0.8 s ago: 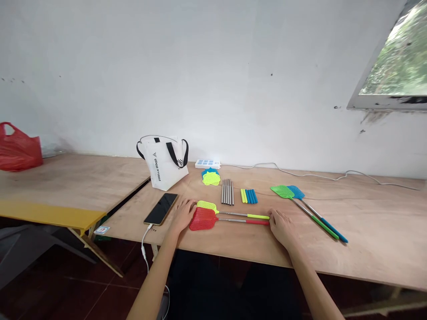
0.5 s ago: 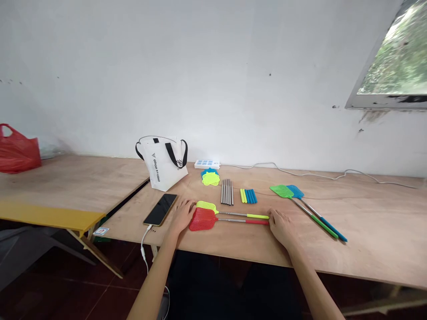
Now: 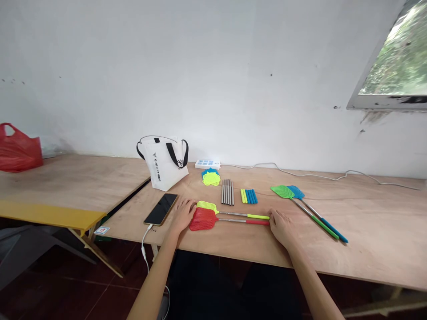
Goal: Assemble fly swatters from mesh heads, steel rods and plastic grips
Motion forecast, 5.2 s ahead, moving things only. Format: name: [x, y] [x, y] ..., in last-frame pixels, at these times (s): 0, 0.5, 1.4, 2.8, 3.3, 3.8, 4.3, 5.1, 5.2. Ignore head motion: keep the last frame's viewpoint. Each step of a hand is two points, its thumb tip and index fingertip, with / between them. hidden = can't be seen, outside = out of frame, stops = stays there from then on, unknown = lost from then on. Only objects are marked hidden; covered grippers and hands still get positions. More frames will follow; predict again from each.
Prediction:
red telescopic fly swatter: [229, 220] [229, 220] [229, 220] [229, 220] [229, 220] [230, 224] [237, 213] [235, 218] [232, 218]
left hand: [195, 206]/[198, 204] [195, 206]/[198, 204] [195, 206]/[198, 204] [226, 219]/[225, 220] [228, 220]/[224, 223] [233, 224]/[227, 226] [220, 213]/[217, 217] [225, 216]/[223, 220] [228, 217]/[226, 221]
right hand: [273, 218]/[268, 218] [273, 218]/[268, 218] [273, 218]/[268, 218] [253, 220]/[250, 221] [246, 221]/[246, 222] [247, 224]/[251, 231] [274, 213]/[274, 214] [272, 218]/[271, 225] [263, 217]/[262, 223]

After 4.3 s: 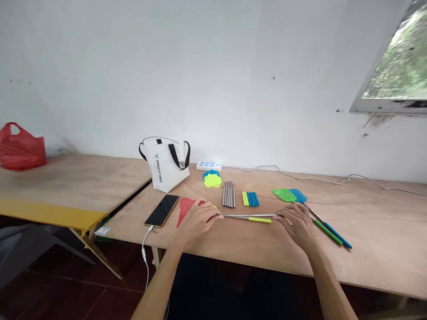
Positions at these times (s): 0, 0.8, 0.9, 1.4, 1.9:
red telescopic fly swatter: [239, 216] [236, 221] [233, 220] [235, 227] [236, 232]
left hand: [221, 216]/[219, 219] [226, 219]/[224, 222] [229, 220]/[227, 223] [236, 227]/[231, 230] [237, 233]/[231, 233]
right hand: [276, 216]/[276, 217] [274, 221]/[273, 229] [265, 221]/[263, 226] [248, 227]/[245, 230] [241, 232]/[242, 238]

